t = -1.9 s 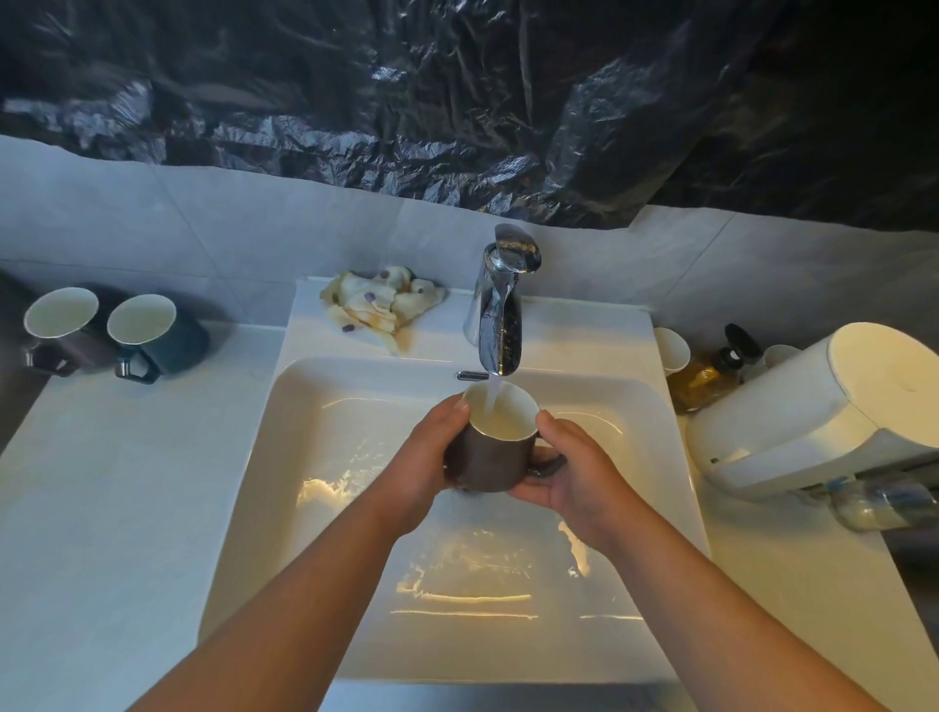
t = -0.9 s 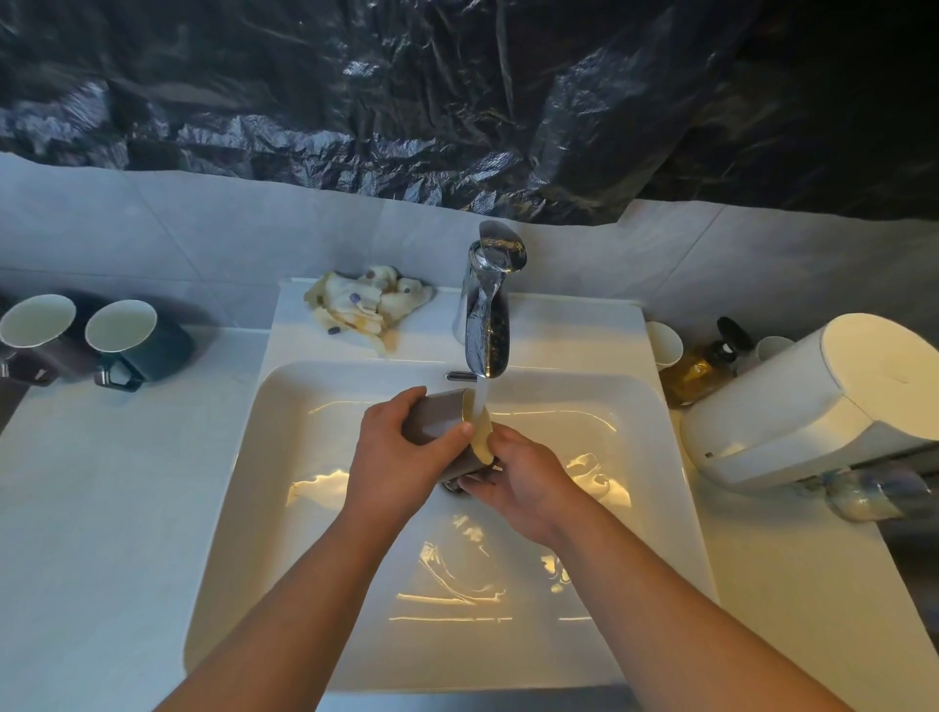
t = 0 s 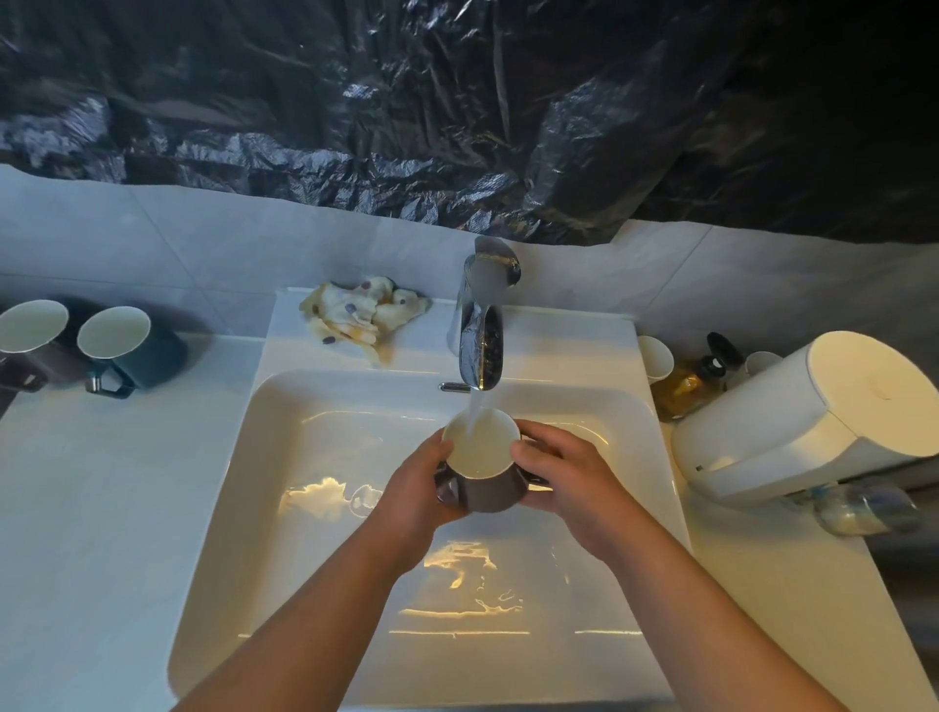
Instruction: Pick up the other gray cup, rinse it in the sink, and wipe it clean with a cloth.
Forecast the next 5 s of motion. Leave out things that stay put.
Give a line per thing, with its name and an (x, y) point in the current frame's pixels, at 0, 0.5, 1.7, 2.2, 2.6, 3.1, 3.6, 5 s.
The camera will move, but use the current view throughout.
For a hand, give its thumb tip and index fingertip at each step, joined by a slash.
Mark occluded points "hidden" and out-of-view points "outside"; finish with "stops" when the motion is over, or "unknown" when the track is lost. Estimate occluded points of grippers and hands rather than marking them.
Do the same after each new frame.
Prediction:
gray mug with angular handle: (484, 462) (495, 458) (456, 454) (452, 442) (462, 452) (454, 465) (431, 488) (328, 465)
chrome faucet lever: (496, 263) (496, 263) (496, 263) (496, 263) (495, 266) (493, 282) stops
left hand: (455, 433)/(471, 430) (459, 449)/(472, 444) (437, 430)/(460, 445) (420, 411)/(446, 410) (430, 422)/(446, 411) (424, 440)/(435, 425) (412, 473)/(401, 421) (287, 485)/(304, 391)
right hand: (507, 443)/(497, 422) (494, 445)/(522, 410) (443, 522)/(460, 496) (472, 425)/(484, 417) (504, 300)/(502, 243) (512, 376)/(499, 319) (487, 477)/(467, 476) (398, 420)/(380, 427)

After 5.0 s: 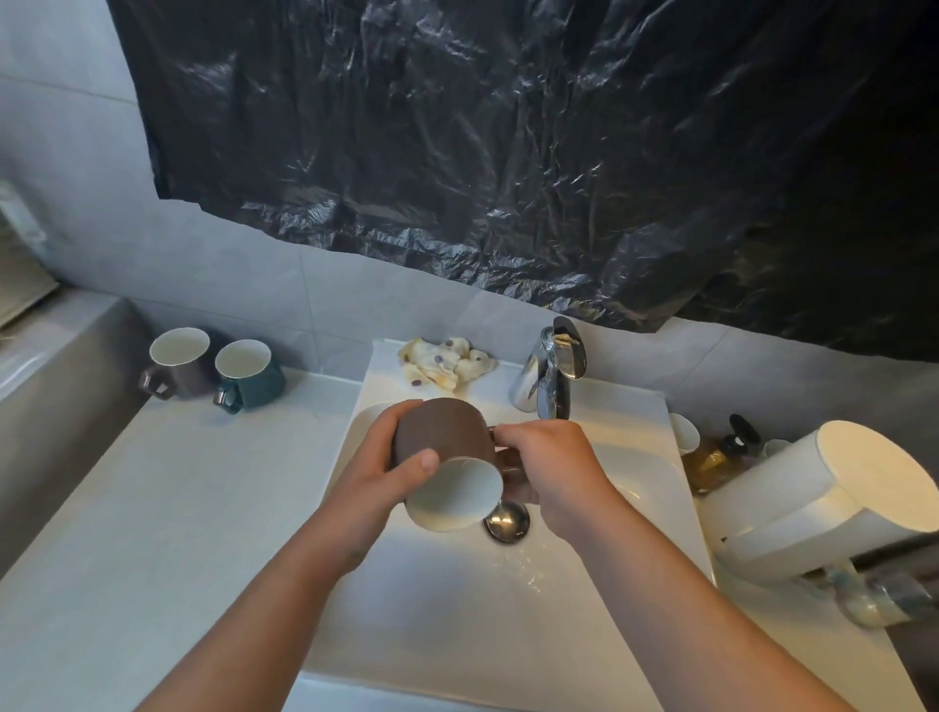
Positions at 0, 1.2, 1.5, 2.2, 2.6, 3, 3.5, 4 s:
gray mug with angular handle: (448, 461) (397, 458) (447, 480) (487, 549) (511, 545) (490, 544) (473, 557) (475, 551)
cream spotted cloth: (445, 363) (454, 485) (503, 511) (529, 610) (557, 626) (548, 611) (522, 643) (477, 607)
left hand: (441, 459)/(434, 406) (390, 434)/(377, 423) (461, 494)/(431, 439) (495, 583)/(481, 500) (518, 582)/(496, 475) (502, 579)/(484, 500) (501, 617)/(472, 505) (475, 565)/(478, 510)
right hand: (495, 438)/(480, 441) (459, 454)/(453, 454) (505, 490)/(524, 447) (538, 554)/(535, 550) (575, 566)/(567, 559) (545, 568)/(576, 571) (514, 568)/(517, 575) (472, 569)/(454, 571)

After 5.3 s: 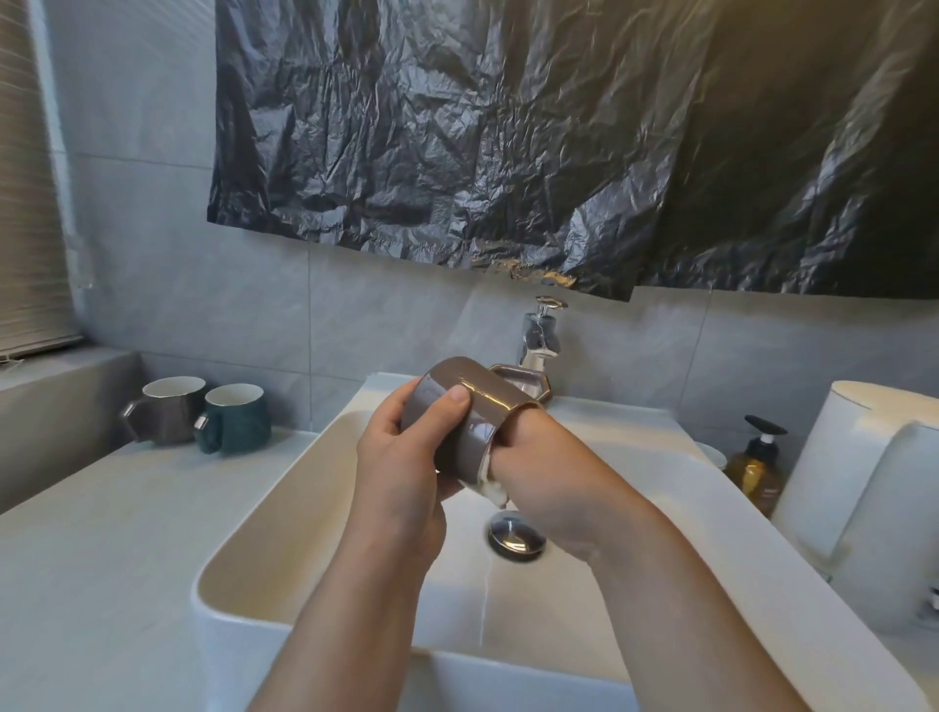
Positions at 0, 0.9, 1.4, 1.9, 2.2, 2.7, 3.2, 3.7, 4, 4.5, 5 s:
gray mug with angular handle: (472, 417) (495, 418) (521, 431) (502, 427) (510, 431) (523, 437) (541, 435) (547, 425) (539, 421) (568, 414) (518, 432)
cream spotted cloth: (491, 482) (514, 491) (528, 502) (538, 512) (534, 529) (524, 525) (554, 505) (579, 478) (549, 491) (606, 474) (541, 512)
left hand: (470, 399)/(461, 381) (484, 404)/(478, 382) (519, 403)/(543, 406) (500, 404)/(523, 404) (503, 403)/(528, 407) (521, 403)/(517, 401) (491, 443)/(540, 396) (532, 434)/(541, 395) (525, 435)/(531, 389) (543, 443)/(549, 398) (543, 423)/(530, 410)
right hand: (476, 457)/(430, 420) (506, 462)/(489, 477) (513, 465)/(492, 457) (519, 476)/(495, 504) (512, 478)/(472, 468) (513, 482)/(474, 464) (553, 475)/(516, 455) (553, 464)/(531, 461) (550, 468)/(527, 479) (582, 456)/(551, 425) (511, 465)/(469, 428)

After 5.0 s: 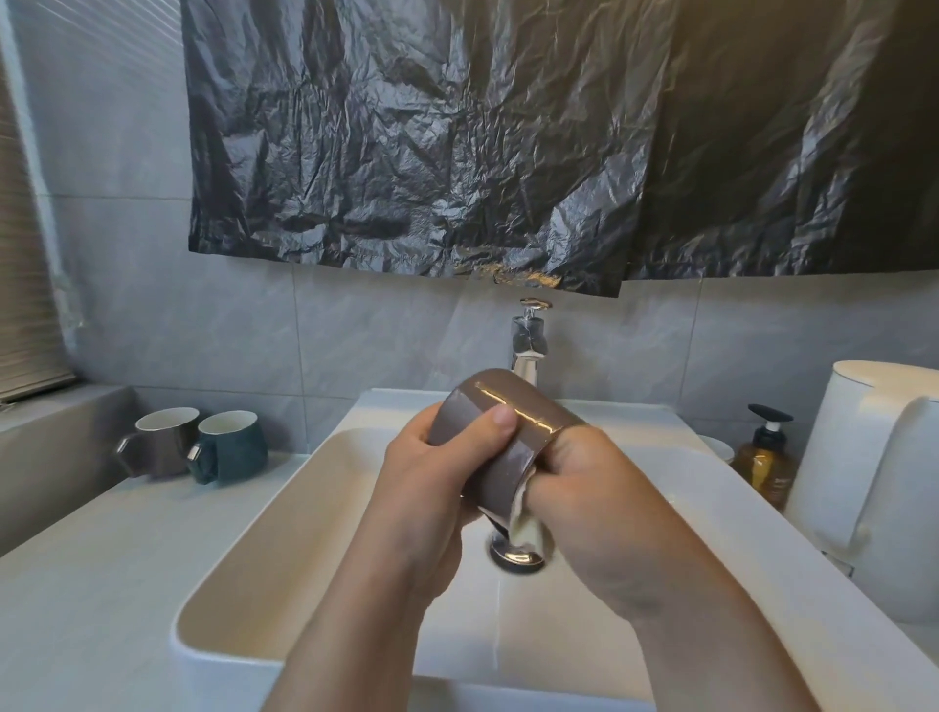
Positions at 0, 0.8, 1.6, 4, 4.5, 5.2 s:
gray mug with angular handle: (499, 439) (483, 437) (474, 436) hidden hidden (496, 446)
cream spotted cloth: (527, 521) (510, 511) (506, 486) hidden hidden (500, 531)
left hand: (522, 427)/(513, 415) (485, 421)/(493, 415) (477, 415)/(488, 417) unknown
right hand: (493, 473)/(447, 438) (487, 488)/(452, 468) (475, 466)/(436, 439) unknown

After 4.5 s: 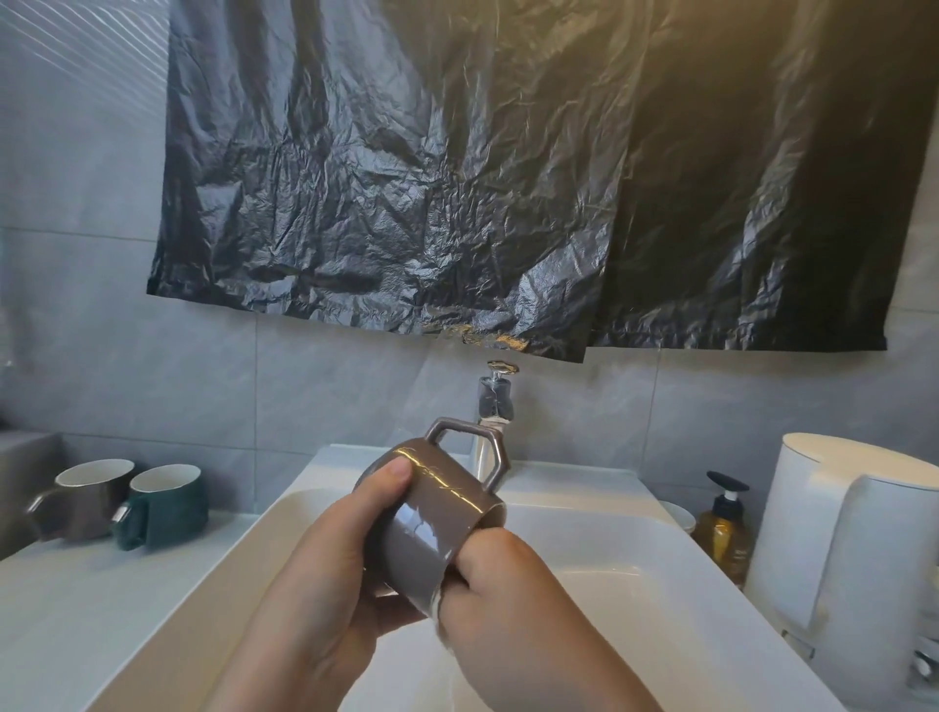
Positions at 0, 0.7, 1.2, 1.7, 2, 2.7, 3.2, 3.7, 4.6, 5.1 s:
gray mug with angular handle: hidden (455, 528) (414, 499) (463, 516) (433, 510) (453, 551) (484, 540) (481, 555) (469, 493) (461, 498)
cream spotted cloth: hidden (457, 624) (442, 580) (470, 575) (486, 573) (520, 595) (554, 618) (532, 661) (565, 472) (566, 468)

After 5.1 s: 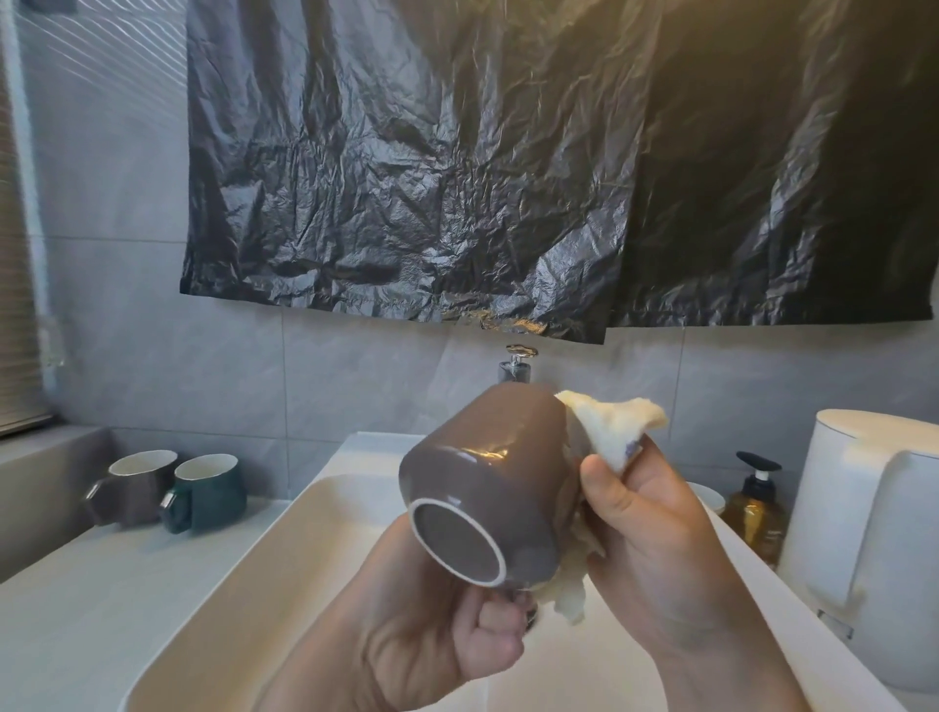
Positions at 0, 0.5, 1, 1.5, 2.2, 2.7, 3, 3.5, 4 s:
gray mug with angular handle: (480, 475) (471, 481) (434, 491) (498, 509) (515, 509) (495, 489) (505, 494) (474, 523) (476, 485)
cream spotted cloth: (584, 445) (585, 440) (485, 464) (534, 479) (567, 503) (542, 480) (571, 503) (500, 508) (525, 490)

